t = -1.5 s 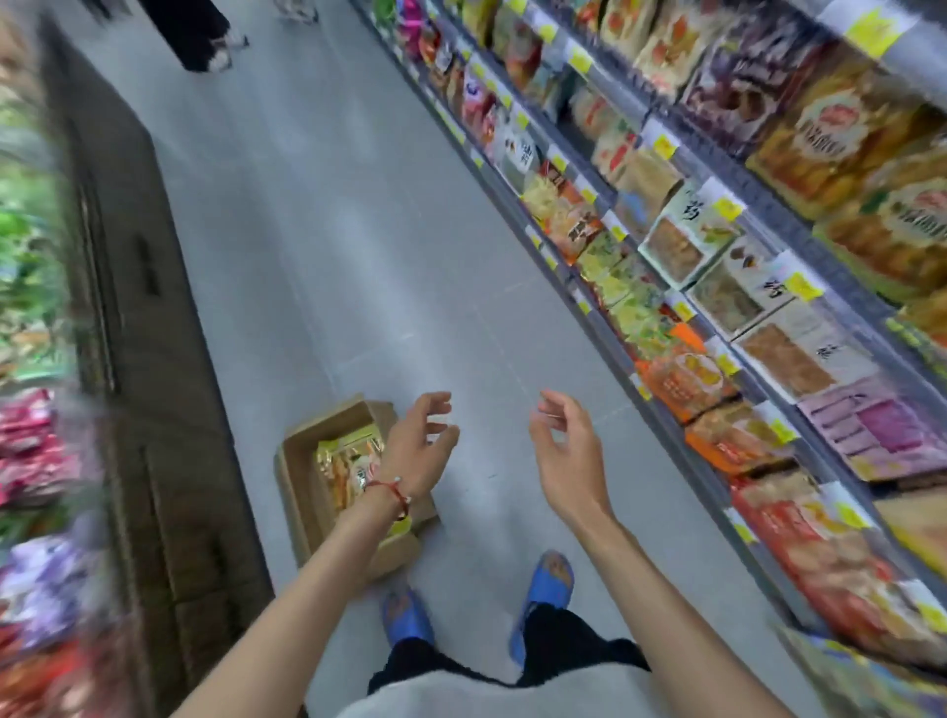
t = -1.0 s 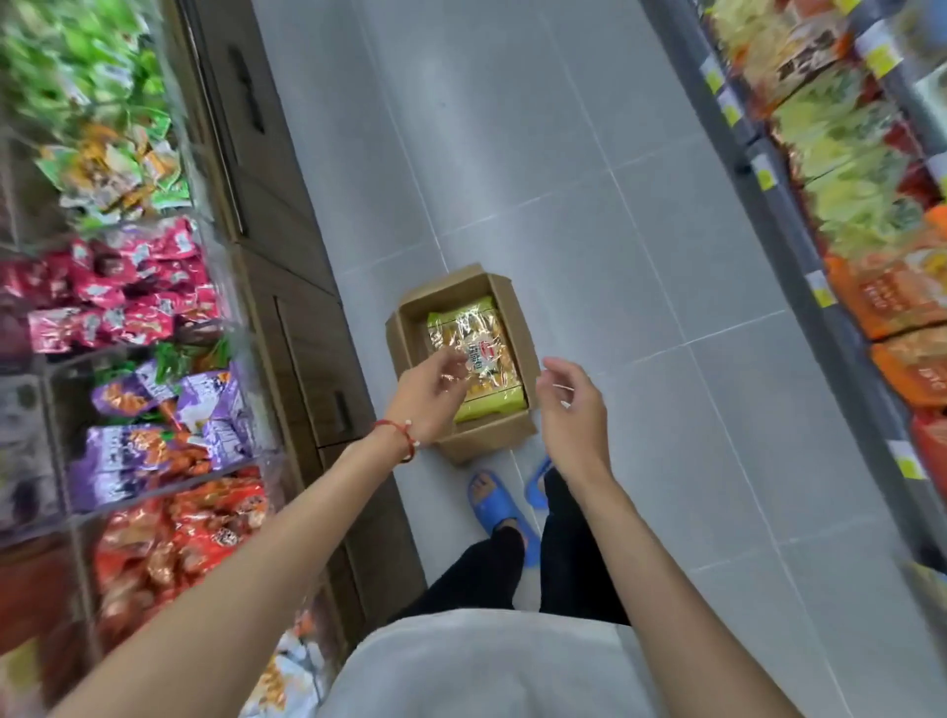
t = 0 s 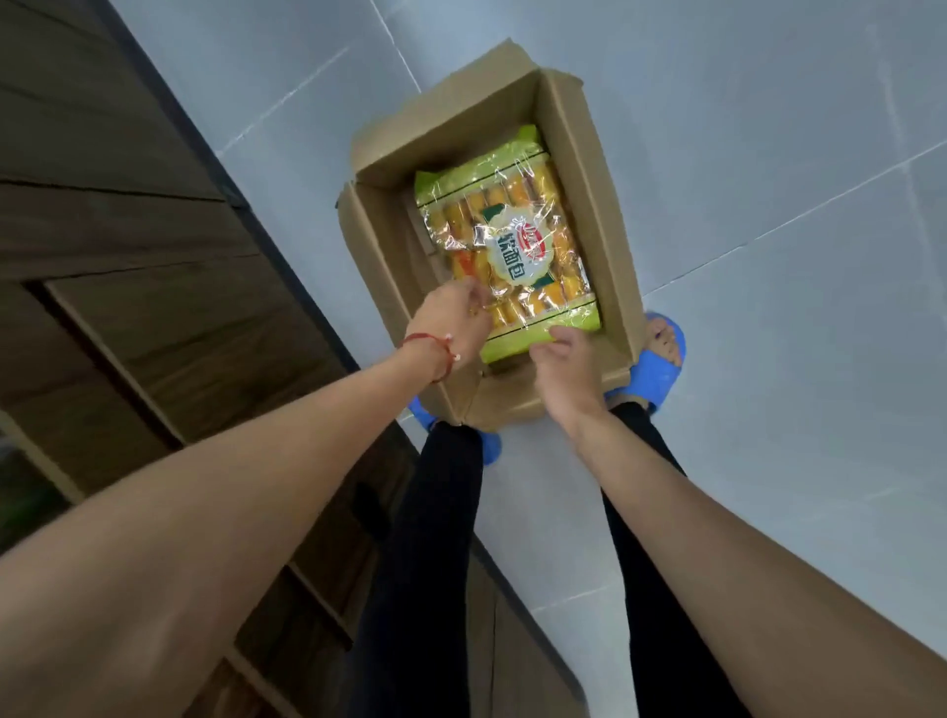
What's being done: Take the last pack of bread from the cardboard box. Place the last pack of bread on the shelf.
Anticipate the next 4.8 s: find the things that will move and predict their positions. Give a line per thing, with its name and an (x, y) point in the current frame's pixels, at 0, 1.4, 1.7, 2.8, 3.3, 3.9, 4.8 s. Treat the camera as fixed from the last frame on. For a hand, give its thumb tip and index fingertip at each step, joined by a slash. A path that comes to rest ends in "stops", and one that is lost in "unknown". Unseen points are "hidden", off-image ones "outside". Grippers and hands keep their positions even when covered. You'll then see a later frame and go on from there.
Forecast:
large green-edged bread pack: (507, 247) (539, 284) (738, 298) hidden hidden hidden hidden
left hand: (482, 314)/(488, 302) (506, 209)/(478, 155) (665, 199)/(591, 121) unknown
right hand: (536, 345)/(549, 329) (577, 361)/(638, 380) (816, 404)/(878, 376) unknown

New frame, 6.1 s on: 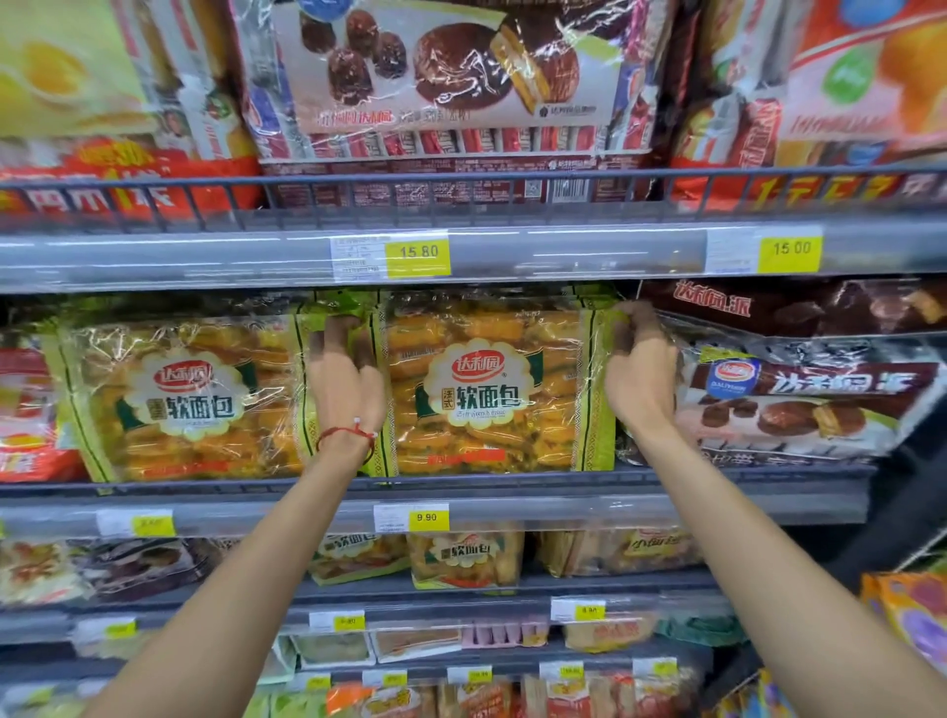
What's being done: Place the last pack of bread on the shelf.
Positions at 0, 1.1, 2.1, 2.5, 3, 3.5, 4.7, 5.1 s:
large green-edged bread pack: (189, 397) (189, 397) (189, 397) (189, 397) (212, 392) (255, 393) (297, 382) (278, 388)
left hand: (361, 370)/(369, 373) (465, 448)/(436, 390) (474, 443)/(434, 371) (454, 449)/(424, 377) (168, 406)/(152, 369) (132, 356)/(127, 328) (155, 420)/(88, 365) (262, 434)/(236, 385)
right hand: (628, 337)/(616, 310) (534, 445)/(579, 374) (487, 440)/(539, 365) (475, 441)/(520, 366) (268, 399)/(293, 362) (281, 342)/(291, 323) (261, 421)/(299, 358) (381, 413)/(410, 386)

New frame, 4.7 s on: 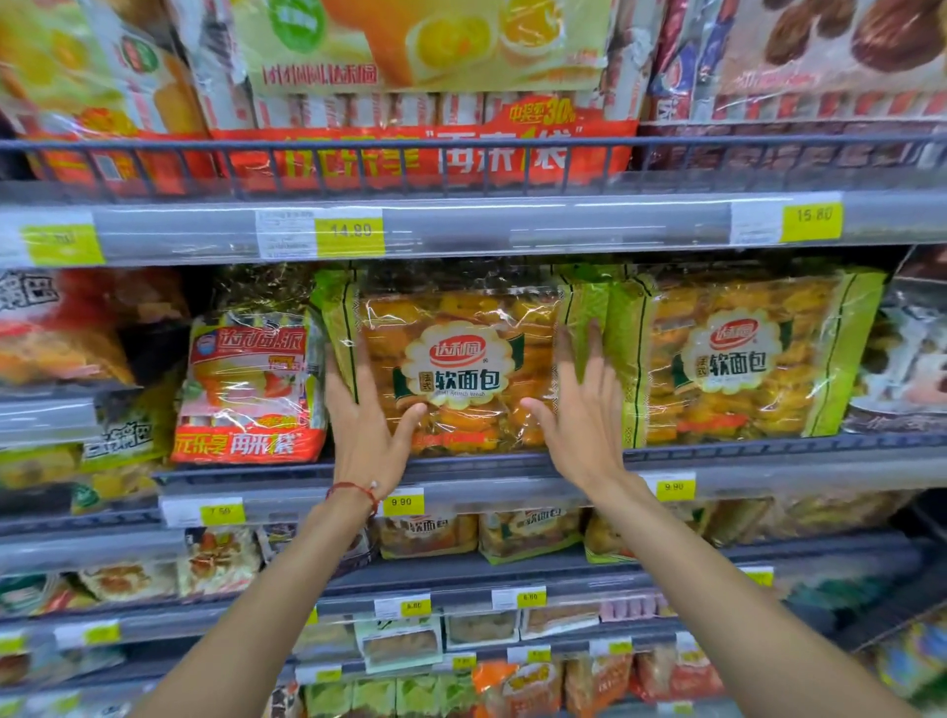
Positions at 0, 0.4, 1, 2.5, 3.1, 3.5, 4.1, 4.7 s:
large green-edged bread pack: (462, 363) (431, 365) stops
small clear bread bag: (639, 533) (639, 533) (639, 533) (648, 514) (652, 509) (662, 507) (665, 515) (665, 515)
left hand: (422, 397)/(360, 340) (530, 408)/(494, 361) (547, 398)/(494, 340) (612, 518)/(598, 520) (635, 538)/(595, 512) (639, 525)/(609, 499) (557, 555)/(535, 534) (489, 506)/(472, 486)
right hand: (522, 396)/(566, 331) (644, 385)/(666, 358) (646, 381)/(693, 338) (702, 509)/(697, 494) (676, 530)/(702, 493) (661, 523)/(711, 481) (611, 591)/(616, 552) (567, 503)/(574, 483)

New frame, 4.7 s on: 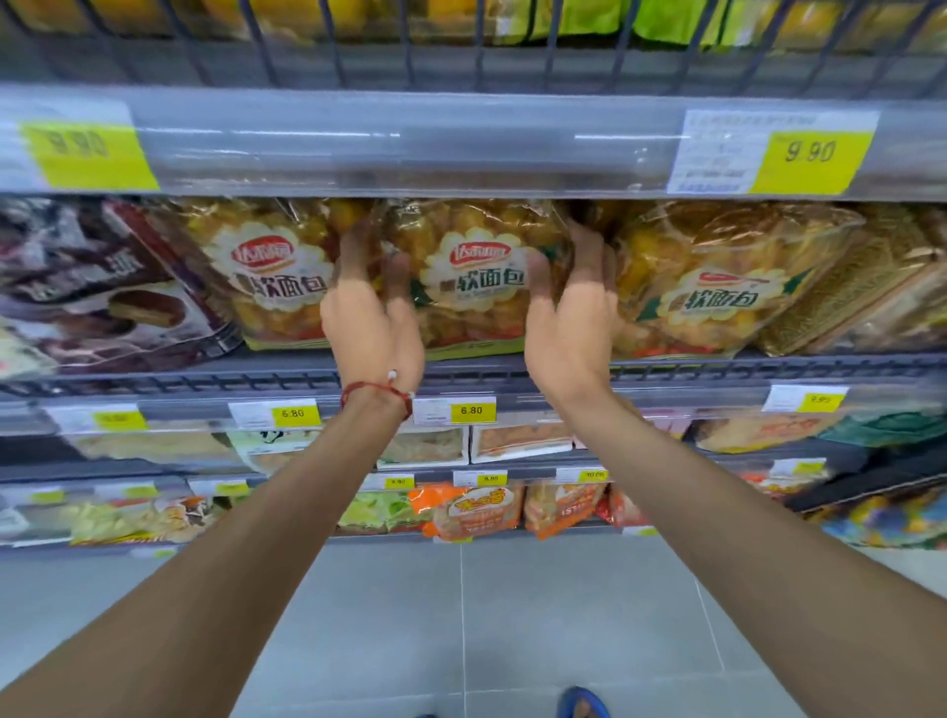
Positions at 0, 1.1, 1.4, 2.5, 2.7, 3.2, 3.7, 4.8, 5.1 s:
left hand: (392, 247)/(364, 213) (408, 295)/(371, 259) (407, 297)/(362, 262) (506, 301)/(466, 239) (509, 308)/(466, 248) (510, 367)/(485, 289) (513, 379)/(519, 294) unknown
right hand: (542, 251)/(561, 221) (542, 289)/(560, 274) (574, 298)/(577, 277) (639, 299)/(728, 265) (639, 300)/(728, 261) (660, 358)/(694, 308) (726, 414)/(689, 363) outside unknown

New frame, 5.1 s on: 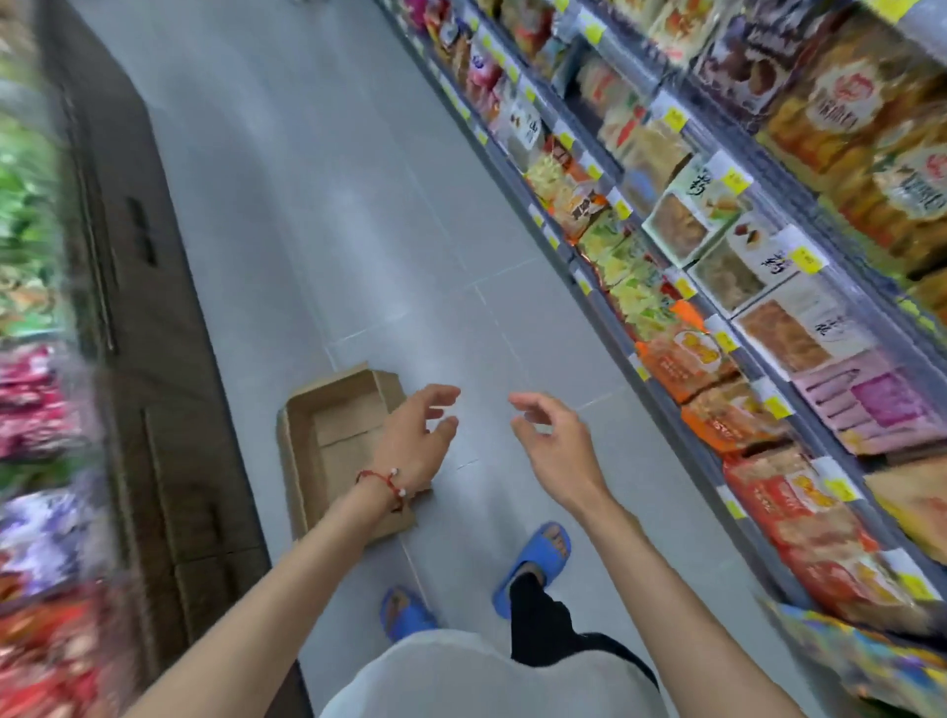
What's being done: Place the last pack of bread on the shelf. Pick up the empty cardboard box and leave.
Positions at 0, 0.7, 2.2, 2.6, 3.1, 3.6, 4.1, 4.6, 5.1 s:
open cardboard box: (352, 456) (352, 456) (327, 409) (297, 317) (222, 177) (185, 62) outside outside outside
left hand: (449, 418)/(459, 393) (268, 446)/(274, 431) (260, 433)/(243, 393) (215, 332)/(183, 281) (146, 162)/(91, 121) (117, 43)/outside outside outside outside
right hand: (516, 421)/(508, 402) (363, 403)/(350, 395) (383, 383)/(373, 344) (367, 283)/(355, 234) (282, 142)/(286, 79) (226, 22)/outside outside outside outside

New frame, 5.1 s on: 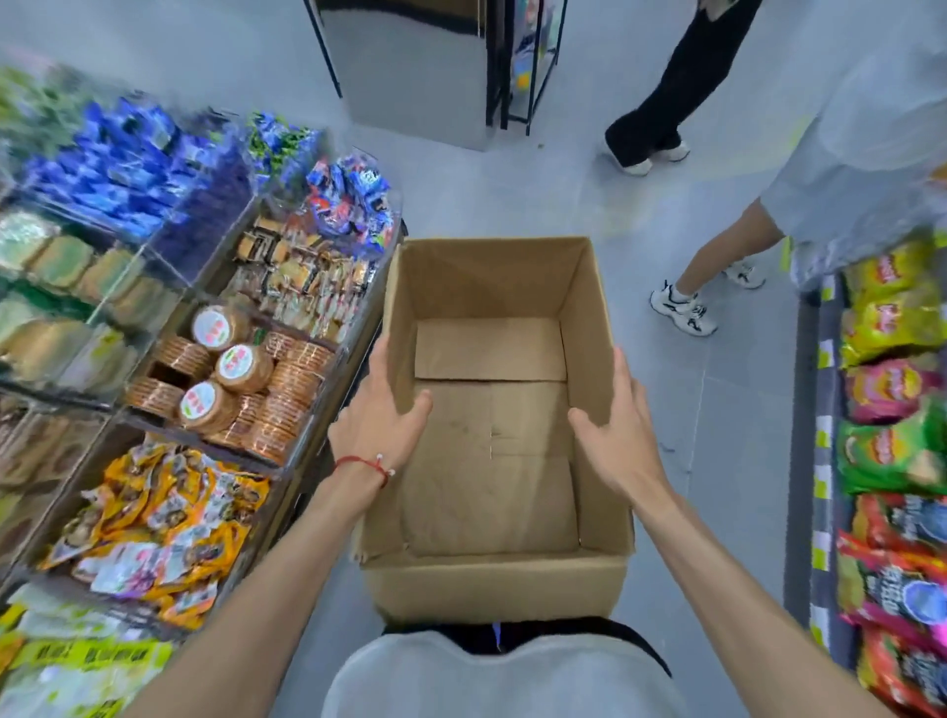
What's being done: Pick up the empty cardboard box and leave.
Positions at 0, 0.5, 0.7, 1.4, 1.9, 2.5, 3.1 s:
open cardboard box: (493, 429) (491, 179) (477, 125) (415, 14) (343, 41) (350, 144) (335, 189)
left hand: (431, 391)/(382, 327) (435, 168)/(394, 120) (424, 117)/(384, 74) (377, 36)/(330, 3) (315, 61)/(274, 50) (341, 164)/(309, 159) (336, 210)/(305, 210)
right hand: (577, 409)/(622, 342) (556, 164)/(577, 94) (537, 109)/(551, 43) outside (372, 24)/outside (373, 133)/(352, 110) (364, 180)/(343, 159)

